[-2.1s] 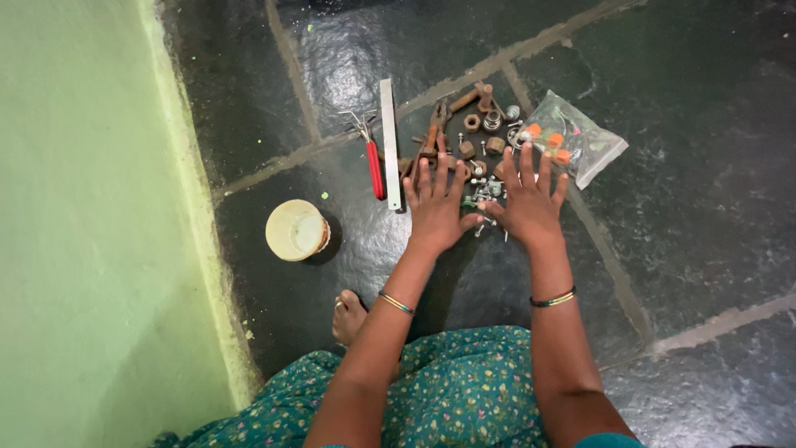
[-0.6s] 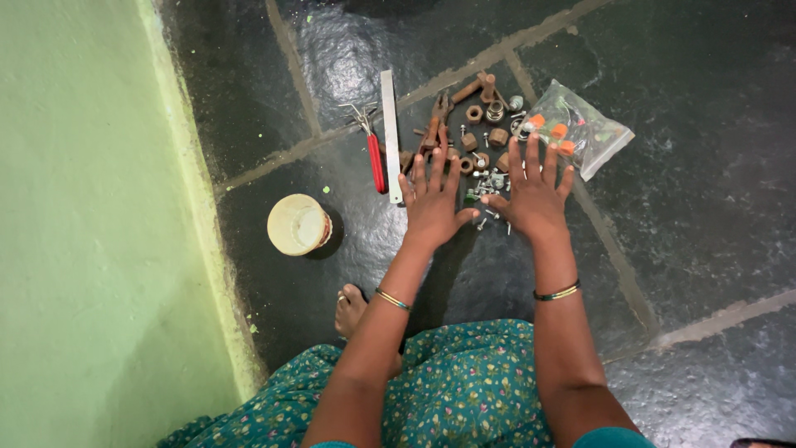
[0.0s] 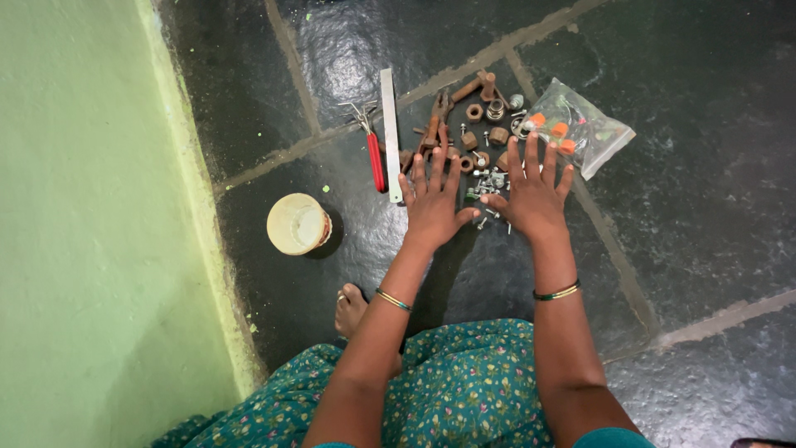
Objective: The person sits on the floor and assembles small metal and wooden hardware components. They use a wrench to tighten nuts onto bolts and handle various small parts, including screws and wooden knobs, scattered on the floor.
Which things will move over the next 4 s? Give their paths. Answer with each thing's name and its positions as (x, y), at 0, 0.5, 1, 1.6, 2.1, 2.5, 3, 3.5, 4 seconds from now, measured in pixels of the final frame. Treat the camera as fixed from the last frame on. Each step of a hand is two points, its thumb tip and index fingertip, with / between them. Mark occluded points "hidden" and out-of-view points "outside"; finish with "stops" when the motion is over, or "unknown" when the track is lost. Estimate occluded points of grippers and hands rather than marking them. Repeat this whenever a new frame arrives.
left hand: (478, 216)/(455, 158) (480, 217)/(457, 161) (479, 218)/(458, 161) (481, 217)/(460, 160) (480, 219)/(460, 162) (480, 220)/(459, 162) (476, 220)/(456, 163) (475, 224)/(459, 170) (484, 253)/(469, 208)
right hand: (481, 202)/(513, 140) (480, 203)/(511, 142) (480, 203)/(511, 143) (481, 203)/(513, 143) (482, 203)/(514, 143) (482, 204)/(515, 142) (489, 203)/(522, 144) (484, 215)/(506, 159) (476, 268)/(493, 229)

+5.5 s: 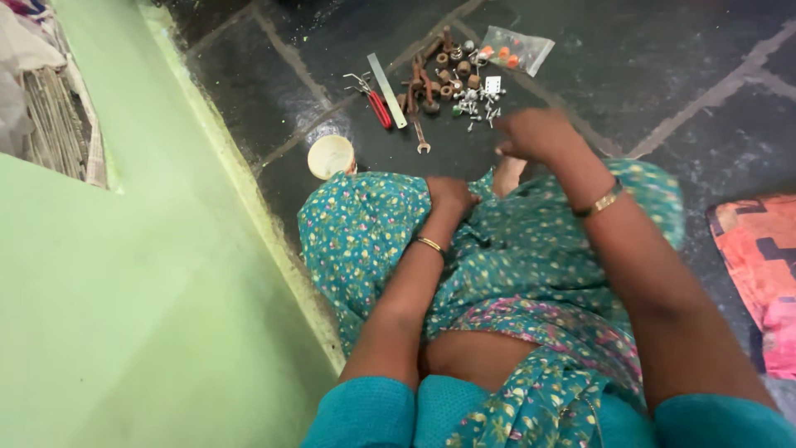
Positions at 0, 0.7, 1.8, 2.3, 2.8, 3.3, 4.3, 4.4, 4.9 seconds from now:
flat metal ruler: (387, 91) (387, 91) (382, 83) (378, 79) (332, 121) stops
red-handled pronged tool: (374, 101) (374, 101) (374, 101) (374, 101) (374, 101) (374, 101) (351, 100) (343, 106) (335, 114)
left hand: (481, 198)/(459, 175) (472, 200)/(468, 201) (411, 118)/(386, 118) (397, 117)/(393, 117) (368, 139)/(366, 140) (359, 143)/(336, 151) (369, 120)/(368, 120) (362, 127)/(362, 127) (360, 125)/(344, 125)
right hand: (505, 151)/(498, 129) (479, 52)/(473, 27) (442, 165)/(442, 146) (435, 165)/(434, 147) (435, 166)/(434, 148) (435, 164)/(433, 146) (403, 142)/(401, 130) (407, 143)/(404, 132) (410, 127)/(410, 108)

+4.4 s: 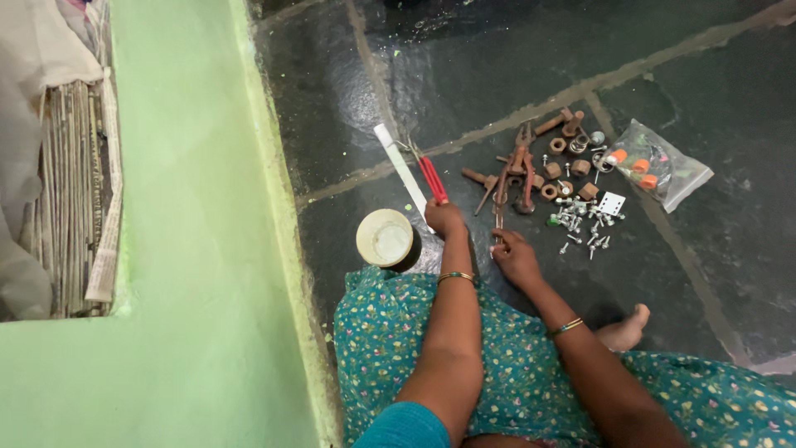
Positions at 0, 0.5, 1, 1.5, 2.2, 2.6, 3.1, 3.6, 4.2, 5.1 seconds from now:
red-handled pronged tool: (429, 171) (418, 189) (431, 184) stops
rusty bolt with cross handle: (485, 180) (485, 180) (486, 183) (536, 200) (602, 243) (576, 225) (621, 273) (565, 225) (626, 281) (603, 271)
left hand: (444, 202)/(444, 200) (445, 213)/(426, 207) (478, 209)/(479, 205) (506, 191)/(516, 195) (595, 262)/(597, 277) (567, 253)/(566, 252) (606, 276)/(605, 293) (551, 238)/(543, 235) (617, 295)/(611, 313) (587, 282)/(586, 291)
right hand: (494, 250)/(495, 233) (506, 238)/(514, 214) (502, 259)/(499, 230) (534, 232)/(538, 212) (634, 226)/(608, 242) (606, 236)/(606, 240) (631, 226)/(615, 239) (604, 231)/(582, 248) (634, 218)/(608, 240) (606, 236)/(608, 236)

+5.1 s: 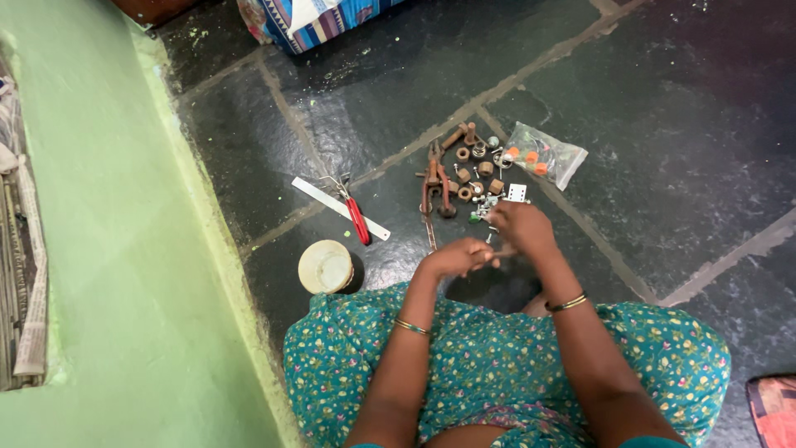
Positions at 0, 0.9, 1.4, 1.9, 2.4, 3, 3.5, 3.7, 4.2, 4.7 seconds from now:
rusty bolt with cross handle: (507, 249) (500, 232) (474, 203) (508, 242) (482, 212) (516, 244) (472, 216) (494, 232) (485, 216) (490, 234)
left hand: (489, 257)/(492, 265) (488, 239)/(494, 252) (456, 212)/(469, 219) (494, 254)/(497, 263) (461, 218)/(471, 227) (499, 250)/(506, 265) (464, 229)/(466, 231) (492, 248)/(492, 251) (470, 229)/(475, 236) (481, 248)/(479, 261)
right hand: (491, 215)/(494, 216) (502, 204)/(497, 219) (489, 218)/(484, 216) (493, 217)/(492, 205) (504, 198)/(488, 209) (500, 220)/(493, 215) (491, 208)/(493, 226) (491, 205)/(488, 217) (509, 202)/(494, 217) (493, 221)/(485, 215)

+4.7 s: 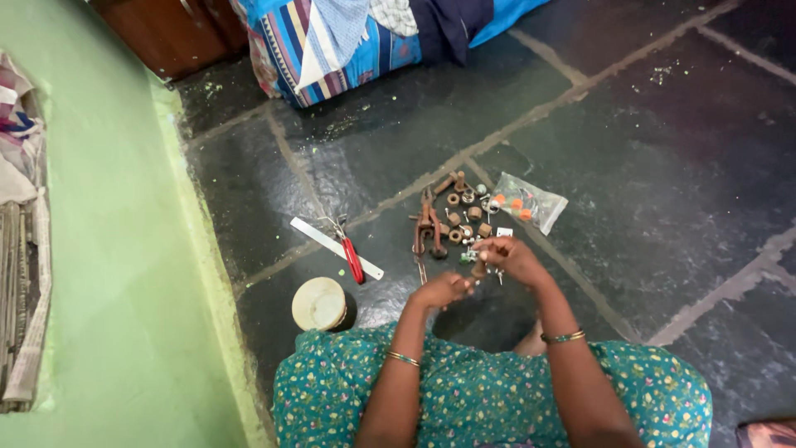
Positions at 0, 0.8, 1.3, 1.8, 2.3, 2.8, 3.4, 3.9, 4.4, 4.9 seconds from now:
rusty bolt with cross handle: (479, 269) (459, 252) (465, 244) (487, 270) (474, 238) (483, 259) (487, 248) (478, 249) stops
left hand: (470, 282)/(469, 296) (449, 268)/(446, 263) (451, 256)/(453, 258) (482, 284)/(480, 287) (453, 249)/(465, 257) (475, 275)/(480, 289) (471, 267)/(480, 271) (472, 282)/(472, 288) (474, 277)/(480, 276) (473, 282)/(477, 285)
right hand: (481, 256)/(473, 250) (488, 236)/(479, 256) (489, 238)/(475, 243) (482, 250)/(482, 246) (493, 236)/(483, 247) (483, 241)/(478, 242) (492, 246)/(484, 262) (491, 235)/(481, 246) (504, 229)/(480, 256) (487, 242)/(474, 221)

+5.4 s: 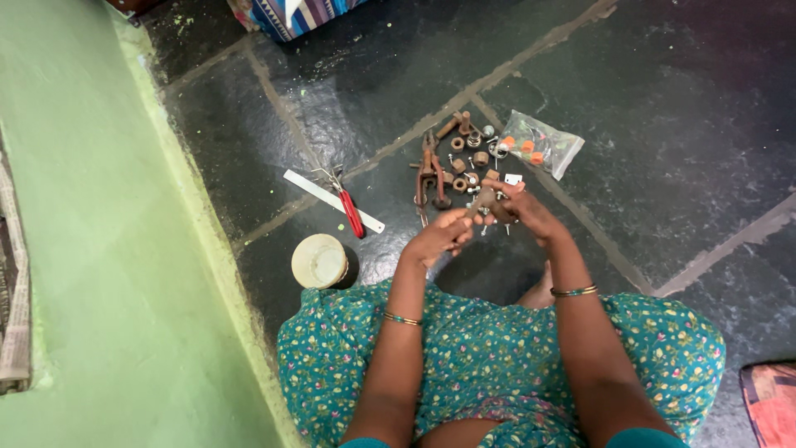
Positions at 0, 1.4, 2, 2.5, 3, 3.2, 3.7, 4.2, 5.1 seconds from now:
rusty bolt with cross handle: (486, 199) (469, 204) (396, 172) (367, 170) (363, 175) (356, 173) stops
rusty hex bolt: (465, 123) (465, 123) (465, 123) (465, 123) (465, 123) (465, 123) (459, 139) (459, 146) (463, 164)
left hand: (470, 221)/(482, 223) (438, 193)/(464, 208) (356, 194)/(359, 187) (335, 198)/(335, 191) (340, 196)/(339, 190) (338, 197)/(338, 191) (348, 199)/(346, 193) (355, 199)/(354, 193) (357, 198)/(356, 192)
right hand: (509, 188)/(483, 182) (484, 225)/(474, 220) (409, 196)/(418, 186) (385, 195)/(385, 181) (383, 201)/(384, 189) (404, 189)/(406, 175) (467, 146)/(463, 120) (464, 146)/(462, 138) (469, 150)/(481, 144)

